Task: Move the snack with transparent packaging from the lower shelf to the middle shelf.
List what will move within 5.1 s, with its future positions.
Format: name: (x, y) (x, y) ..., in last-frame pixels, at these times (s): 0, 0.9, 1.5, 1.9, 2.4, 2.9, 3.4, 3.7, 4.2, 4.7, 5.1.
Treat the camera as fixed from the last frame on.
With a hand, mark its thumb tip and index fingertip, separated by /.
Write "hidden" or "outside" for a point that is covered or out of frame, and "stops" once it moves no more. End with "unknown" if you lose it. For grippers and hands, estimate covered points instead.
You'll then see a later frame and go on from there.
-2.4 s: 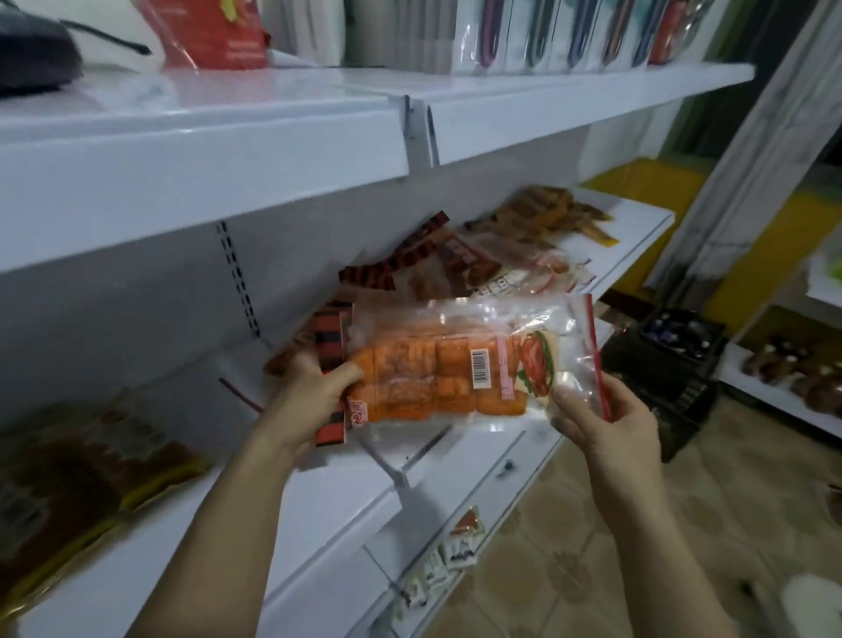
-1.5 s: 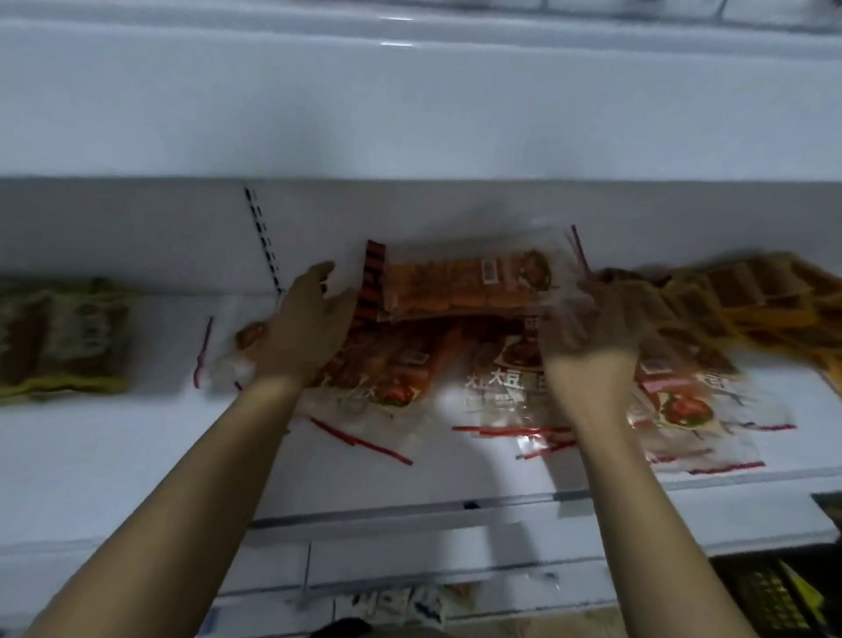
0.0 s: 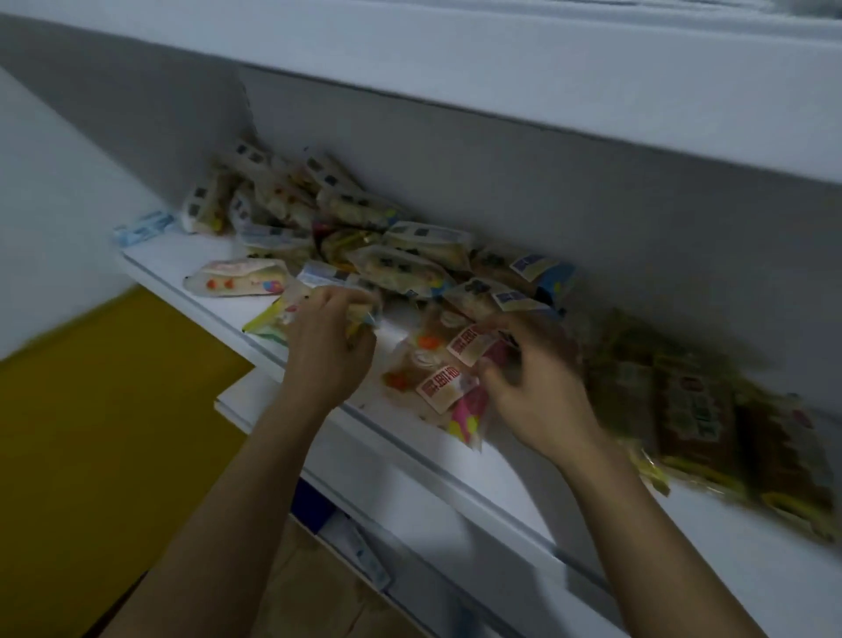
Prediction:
small orange-bordered snack sachet: hidden hidden hidden (358, 280) (337, 285) (336, 282) (359, 239) (361, 234) (342, 247) (287, 184) (318, 183)
yellow sandwich cake packet: (347, 245) (305, 212) (262, 184) (253, 198) (253, 198) (253, 198) (266, 230) (269, 236) hidden hidden hidden
clear and blue bread packet: (335, 280) (335, 280) (335, 280) (335, 280) (335, 280) (335, 280) (335, 280) (335, 280) (341, 300) (337, 325) (337, 325)
clear and pink bread packet: hidden (261, 260) (268, 265) (265, 258) (265, 269) (282, 262) (294, 266) (302, 267) (304, 261) (300, 275) (300, 275)
clear and pink bread packet: hidden hidden (259, 188) (259, 188) (259, 188) (259, 188) (259, 188) (259, 188) (259, 188) (251, 183) (230, 166)
left hand: (364, 331)/(363, 305) (272, 271)/(291, 231) (264, 270)/(285, 238) (280, 254)/(285, 241) (295, 263)/(299, 253) (299, 268)/(311, 261) (296, 270)/(302, 267) (311, 268)/(321, 255) (309, 307)/(326, 250) (255, 199)/(259, 173) (231, 179)/(217, 146)
right hand: (481, 365)/(480, 328) (329, 236)/(345, 187) (316, 209)/(345, 182) (367, 285)/(372, 275) (338, 286)/(363, 284) (330, 277)/(348, 277) (374, 230)/(374, 232) (374, 223)/(373, 229) (362, 232)/(356, 239) (263, 173)/(284, 185) (304, 171)/(319, 169)

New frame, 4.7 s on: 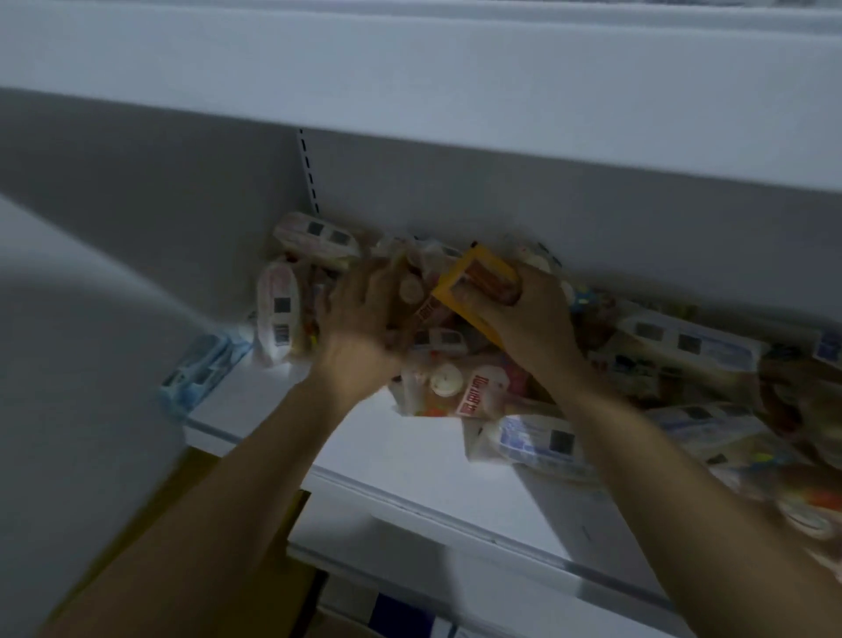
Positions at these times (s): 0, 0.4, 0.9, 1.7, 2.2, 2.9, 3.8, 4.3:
small orange-bordered snack sachet: (479, 289) (464, 267) (442, 261) (408, 251) (448, 246) (468, 246) (590, 351) outside
small pale orange snack sachets: hidden hidden hidden (412, 308) (382, 289) (338, 260) (522, 320) outside
clear and pink bread packet: (410, 292) (352, 267) (298, 256) (280, 281) (297, 303) (297, 303) (297, 303) hidden
left hand: (419, 314)/(402, 271) (345, 283)/(312, 237) (296, 282)/(255, 247) (357, 330)/(361, 333) (435, 317)/(406, 322) (342, 246)/(343, 243) (542, 342)/(561, 311) outside
right hand: (455, 283)/(474, 291) (456, 256)/(461, 248) (399, 306)/(378, 263) (399, 262)/(425, 219) (447, 249)/(455, 262) (466, 254)/(473, 252) (577, 336)/(596, 334) outside

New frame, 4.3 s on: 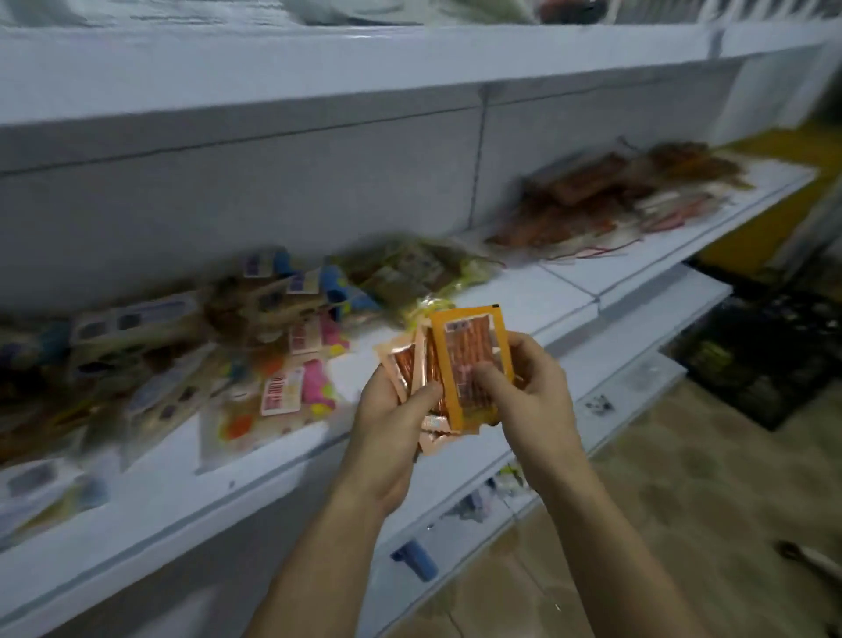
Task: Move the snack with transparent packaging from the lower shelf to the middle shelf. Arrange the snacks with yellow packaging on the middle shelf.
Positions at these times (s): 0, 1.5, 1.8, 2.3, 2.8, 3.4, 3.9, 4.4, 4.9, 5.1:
small orange-bordered snack sachet: (472, 364) (762, 145) (688, 141) (700, 137) hidden hidden hidden hidden hidden hidden
small pale orange snack sachets: (414, 381) (736, 155) (692, 136) (684, 144) hidden hidden hidden hidden hidden hidden
yellow sandwich cake packet: (447, 260) (447, 260) (447, 260) (447, 260) (447, 260) (447, 260) (451, 242) (446, 242) (455, 237) (467, 244)
yellow sandwich cake packet: (410, 274) (410, 274) (410, 274) (410, 274) (410, 274) (410, 274) (408, 264) (359, 279) (391, 262) (396, 265)
left hand: (436, 381)/(441, 348) (723, 156)/(721, 153) (684, 138)/(670, 147) (678, 139)/(657, 126) (605, 207)/(560, 202) (471, 291)/(436, 277) (465, 281)/(435, 258) (403, 305)/(389, 280) (430, 244)/(410, 236) (441, 243)/(425, 244)
right hand: (479, 361)/(473, 347) (749, 154)/(752, 152) (690, 139)/(676, 144) (702, 168)/(687, 172) (661, 205)/(637, 180) (530, 278)/(505, 257) (452, 258)/(445, 233) (457, 279)/(455, 238) (480, 261)/(473, 230) (490, 259)/(477, 226)

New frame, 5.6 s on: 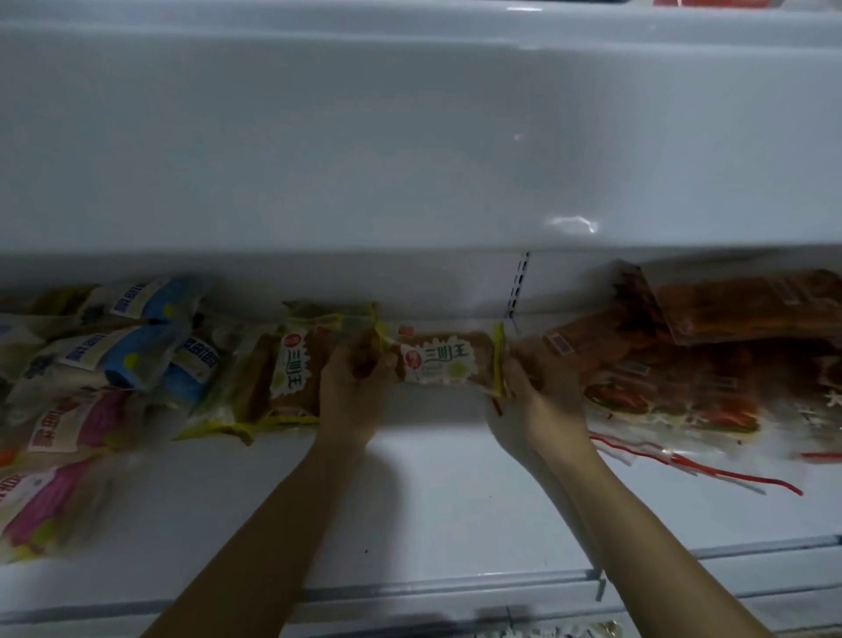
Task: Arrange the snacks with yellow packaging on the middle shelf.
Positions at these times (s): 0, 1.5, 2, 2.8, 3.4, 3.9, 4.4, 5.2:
yellow sandwich cake packet: (441, 359) (448, 317) stops
yellow sandwich cake packet: (331, 314) (352, 310) (442, 376) (449, 387) (451, 362) stops
yellow sandwich cake packet: (297, 371) (297, 371) (297, 371) (297, 371) (297, 371) (297, 371) (297, 371) (408, 397)
left hand: (388, 360)/(378, 346) (306, 379)/(305, 349) (393, 368)/(414, 360) (380, 375)/(380, 361) (412, 366)/(396, 353) (445, 394)/(400, 354) (436, 397)/(397, 343) (348, 421)/(321, 366)
right hand: (505, 358)/(494, 360) (368, 306)/(374, 271) (489, 340)/(478, 361) (507, 370)/(516, 377) (514, 362)/(502, 359) (583, 376)/(589, 352) (485, 369)/(480, 348) (403, 393)/(409, 342)

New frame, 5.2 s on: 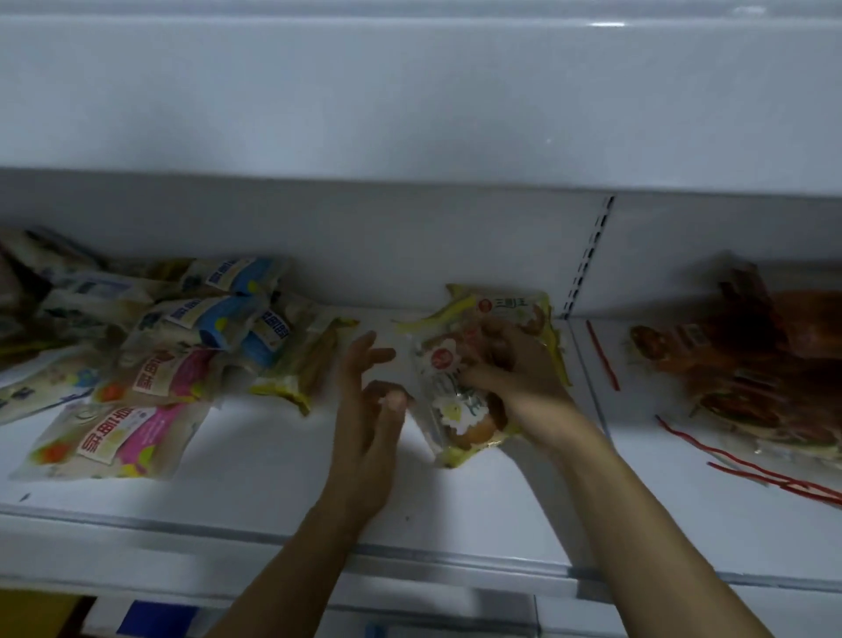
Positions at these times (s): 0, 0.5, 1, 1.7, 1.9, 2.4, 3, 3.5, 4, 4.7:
yellow sandwich cake packet: (458, 381) (482, 421) (500, 418) (502, 410) (516, 410) stops
yellow sandwich cake packet: (303, 362) (303, 362) (303, 362) (303, 362) (310, 351) (314, 349) (388, 433) (508, 472) (509, 462) (560, 482)
clear and pink bread packet: (112, 441) (112, 441) (112, 441) (112, 441) (112, 441) (112, 441) (112, 441) (112, 441) (112, 441) (163, 435)
left hand: (403, 392)/(381, 341) (416, 392)/(418, 396) (438, 416)/(436, 432) (335, 400)/(286, 376) (292, 397)/(288, 362) (338, 392)/(325, 351) (308, 405)/(339, 408) (469, 463)/(446, 475) (451, 455)/(423, 476) (76, 393)/(82, 371)
right hand: (454, 376)/(463, 329) (536, 440)/(552, 401) (569, 418)/(561, 417) (524, 442)/(527, 424) (428, 417)/(429, 387) (392, 434)/(379, 396) (439, 426)/(454, 409) (578, 481)/(598, 483) (597, 485)/(604, 460) (159, 415)/(148, 383)

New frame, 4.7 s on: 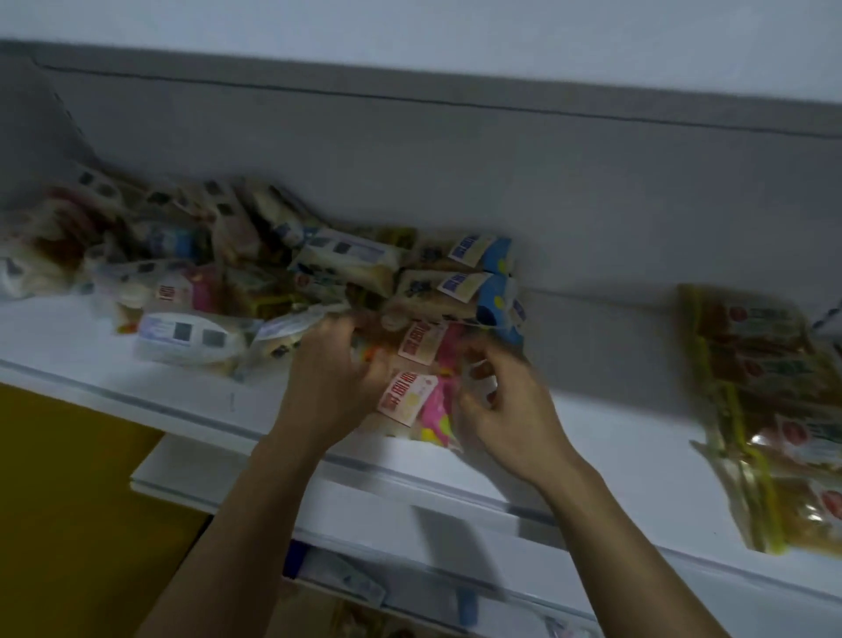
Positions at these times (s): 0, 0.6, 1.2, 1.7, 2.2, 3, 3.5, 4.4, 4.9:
yellow sandwich cake packet: (259, 289) (259, 289) (259, 289) (237, 291) (292, 256) (646, 323) (629, 307) (613, 305) (613, 305)
clear and pink bread packet: (410, 401) (412, 391) (377, 379) (392, 391) stops
left hand: (379, 353)/(372, 332) (401, 361)/(387, 360) (317, 334)/(315, 327) (216, 308)/(211, 302) (262, 234)/(258, 210) (608, 318)/(597, 325) (618, 296)/(590, 294) (312, 272)/(316, 248) (314, 299)/(310, 241)
right hand: (458, 386)/(451, 353) (400, 406)/(420, 362) (367, 350)/(370, 319) (233, 310)/(259, 272) (307, 291)/(306, 231) (692, 354)/(702, 333) (632, 345)/(656, 307) (396, 238)/(396, 222) (365, 249)/(381, 228)

